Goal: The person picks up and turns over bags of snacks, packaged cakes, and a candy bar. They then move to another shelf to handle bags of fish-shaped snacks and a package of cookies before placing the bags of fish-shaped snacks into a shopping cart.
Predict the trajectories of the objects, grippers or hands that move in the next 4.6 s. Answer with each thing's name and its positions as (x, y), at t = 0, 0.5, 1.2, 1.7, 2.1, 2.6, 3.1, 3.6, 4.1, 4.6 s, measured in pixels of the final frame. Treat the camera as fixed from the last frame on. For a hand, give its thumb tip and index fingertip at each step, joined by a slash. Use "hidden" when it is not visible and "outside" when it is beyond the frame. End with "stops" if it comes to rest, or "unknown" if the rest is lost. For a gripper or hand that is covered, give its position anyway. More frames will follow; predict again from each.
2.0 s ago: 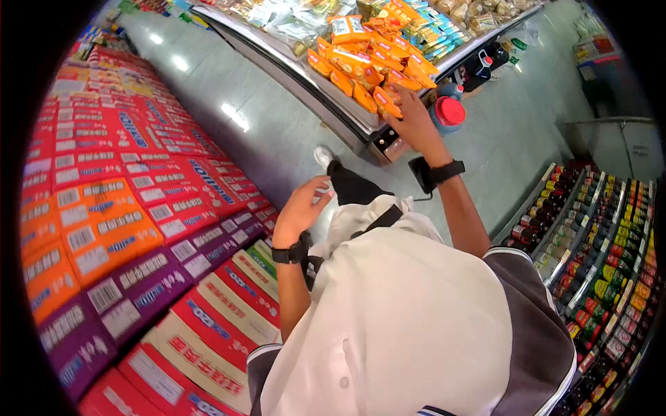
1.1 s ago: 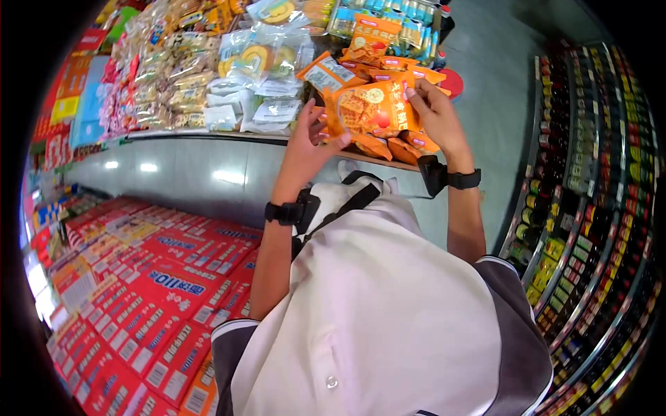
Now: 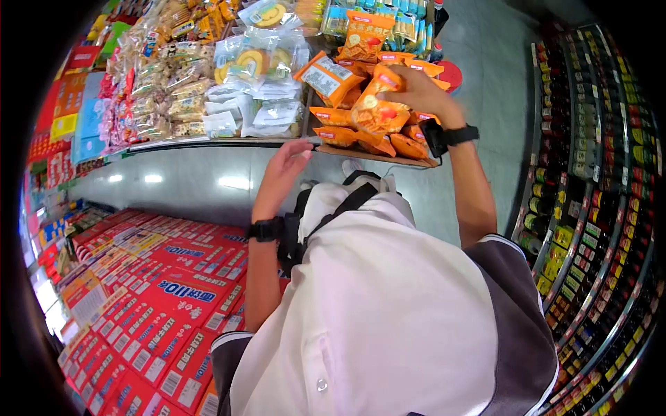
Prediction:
orange snack bag: (379, 104) (338, 109) (314, 107) (330, 108) (334, 109) (341, 109) stops
orange snack bag: (327, 78) (326, 74) (373, 83) (368, 114) (368, 114) (382, 117) stops
orange snack bag: (365, 36) (365, 36) (365, 36) (365, 36) (365, 36) (365, 36) (362, 34) (377, 47) (350, 119) (349, 127)
left hand: (309, 154)/(310, 142) (344, 126)/(323, 113) (318, 113)/(305, 111) (336, 119)/(311, 97) (341, 124)/(318, 95) (348, 122)/(326, 95) (304, 116)/(312, 137) (209, 125)/(270, 73) (227, 104)/(300, 63) (253, 102)/(312, 79)
right hand: (380, 95)/(387, 68) (353, 70)/(366, 71) (382, 117)/(388, 97) (409, 102)/(415, 85) (448, 165)/(453, 154) (376, 123)/(395, 117) (370, 41)/(377, 20) (400, 42)/(413, 42) (386, 113)/(409, 117) (377, 112)/(400, 117)

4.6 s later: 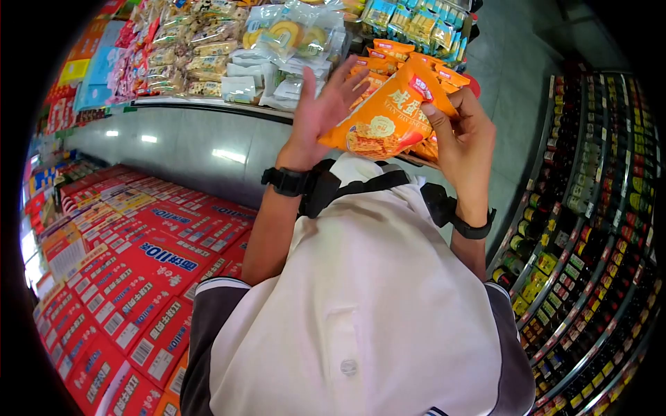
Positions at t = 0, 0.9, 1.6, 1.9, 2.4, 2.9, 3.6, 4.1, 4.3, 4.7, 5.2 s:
orange snack bag: (389, 114) (432, 137) (454, 134) (445, 125) stops
brown-crusted roll cake in clear packet: (283, 34) (283, 34) (283, 34) (283, 34) (283, 34) (283, 34) (283, 32) (202, 81) (193, 75) (162, 76) (160, 89)
left hand: (300, 66)/(358, 61) (396, 142)/(393, 118) (413, 148)/(424, 129) (399, 150)/(411, 131) (276, 158)/(275, 143) (203, 175)/(201, 162) (198, 102)/(201, 88) (207, 96)/(218, 74) (190, 92)/(196, 77) (162, 92)/(168, 82) (159, 100)/(161, 85)
right hand: (423, 106)/(442, 116) (457, 143)/(481, 115) (458, 141)/(458, 146) (450, 133)/(455, 136) (464, 134)/(474, 122) (271, 141)/(276, 123) (276, 42)/(306, 42) (210, 94)/(220, 64) (234, 31)/(243, 26) (267, 37)/(285, 24) (257, 50)/(266, 36)

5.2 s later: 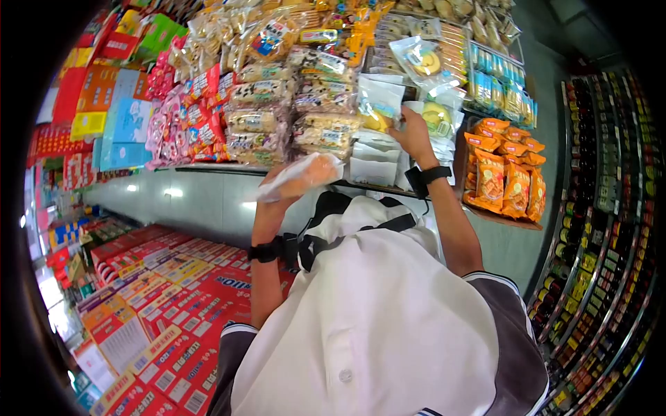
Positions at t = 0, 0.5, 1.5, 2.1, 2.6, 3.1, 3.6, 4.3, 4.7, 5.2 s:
brown-crusted roll cake in clear packet: (302, 177) (343, 194) (316, 107) (309, 78) (313, 84) (292, 103) (326, 117) (346, 113) (362, 128) (341, 117)
yellow roll cake in clear packet: (378, 108) (385, 136) (433, 95) (407, 93) (402, 96) (403, 107) (384, 136) (399, 142) (405, 155) (394, 161)
left hand: (304, 192)/(295, 169) (323, 185)/(328, 168) (325, 128)/(319, 114) (332, 112)/(313, 86) (346, 125)/(336, 97) (304, 138)/(300, 110) (329, 153)/(335, 123) (346, 130)/(348, 123) (340, 125)/(354, 130) (360, 170)/(359, 138)
right hand: (390, 129)/(396, 113) (418, 159)/(415, 141) (439, 125)/(443, 114) (427, 121)/(422, 108) (406, 127)/(397, 111) (405, 139)/(410, 119) (412, 141)/(411, 123) (429, 137)/(427, 131) (420, 140)/(412, 130) (384, 113)/(395, 93)

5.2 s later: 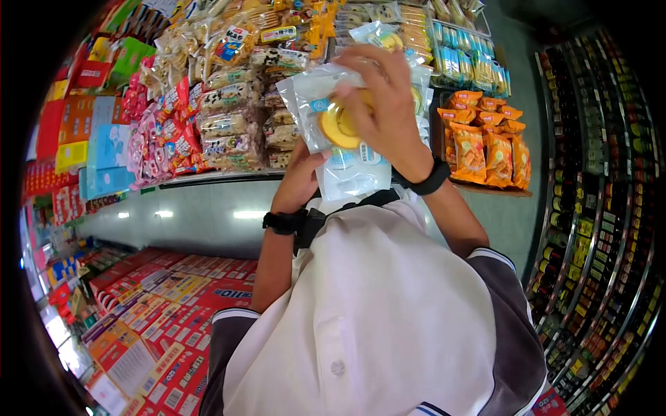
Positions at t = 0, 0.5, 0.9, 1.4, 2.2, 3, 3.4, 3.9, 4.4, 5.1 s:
brown-crusted roll cake in clear packet: (302, 104) (318, 108) (322, 95) (335, 134) (361, 113) hidden hidden hidden hidden hidden
yellow roll cake in clear packet: (349, 130) (389, 95) (386, 91) (363, 137) (363, 112) (362, 95) stops
green roll cake in clear packet: (417, 99) (417, 99) (417, 99) (417, 99) (417, 99) (405, 98) (435, 111) (429, 120) (435, 141) (415, 104)
left hand: (327, 153)/(324, 123) (303, 122)/(314, 114) (301, 112)/(309, 105) (344, 148)/(340, 126) (348, 123)/(334, 95) (365, 131)/(363, 112) (413, 120)/(396, 99) (421, 129)/(414, 117) (402, 140)/(419, 114) (403, 147)/(410, 130)
right hand: (335, 87)/(342, 66) (416, 65)/(417, 61) (404, 59)/(404, 57) (380, 83)/(380, 90) (368, 128)/(379, 105) (415, 102)/(425, 104) (453, 127)/(451, 130) (445, 131)/(451, 122) (444, 138)/(453, 130) (398, 40)/(408, 30)

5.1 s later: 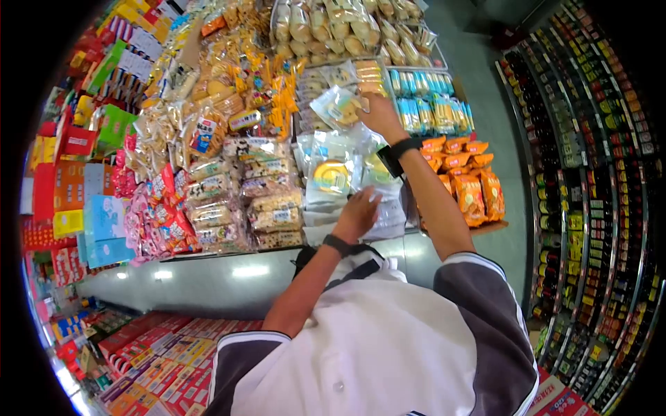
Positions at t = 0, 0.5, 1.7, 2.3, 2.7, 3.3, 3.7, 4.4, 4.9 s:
yellow roll cake in clear packet: (341, 107) (356, 98) (391, 242) (382, 175) (389, 172) stops
left hand: (375, 214)/(379, 197) (335, 190)/(332, 173) (369, 247)/(375, 227) (349, 249)/(354, 241) (262, 289)/(263, 279) (159, 386)/(151, 374) unknown
right hand: (354, 110)/(363, 96) (372, 109)/(373, 107) (410, 228)/(427, 207) (398, 179)/(407, 163) (340, 203)/(342, 185) (169, 345)/(159, 334) unknown

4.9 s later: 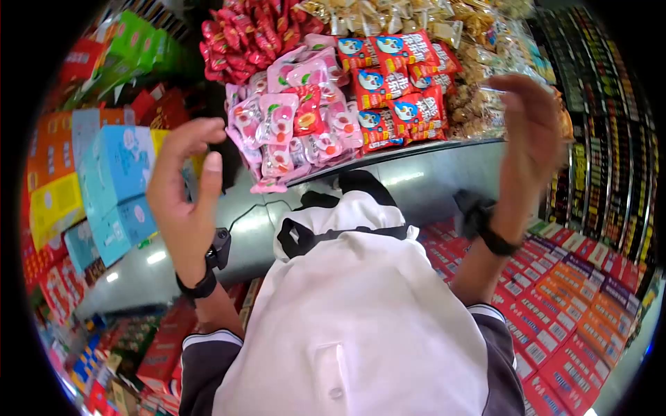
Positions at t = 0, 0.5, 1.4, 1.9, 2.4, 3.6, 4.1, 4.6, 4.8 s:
left hand: (213, 154)/(213, 126) (330, 190)/(337, 168) (428, 189)/(432, 171) (504, 211)/(509, 199) (561, 233)/(562, 231) (612, 167)/(611, 164) (602, 110)/(600, 105) (584, 67)/(581, 61) (583, 52)/(577, 48)
right hand: (509, 91)/(508, 69) (405, 129)/(406, 121) (452, 172)/(451, 162) (507, 202)/(506, 195) (567, 223)/(566, 220) (613, 162)/(611, 158) (601, 105)/(599, 102) (581, 58)/(579, 56) (576, 34)/(572, 35)

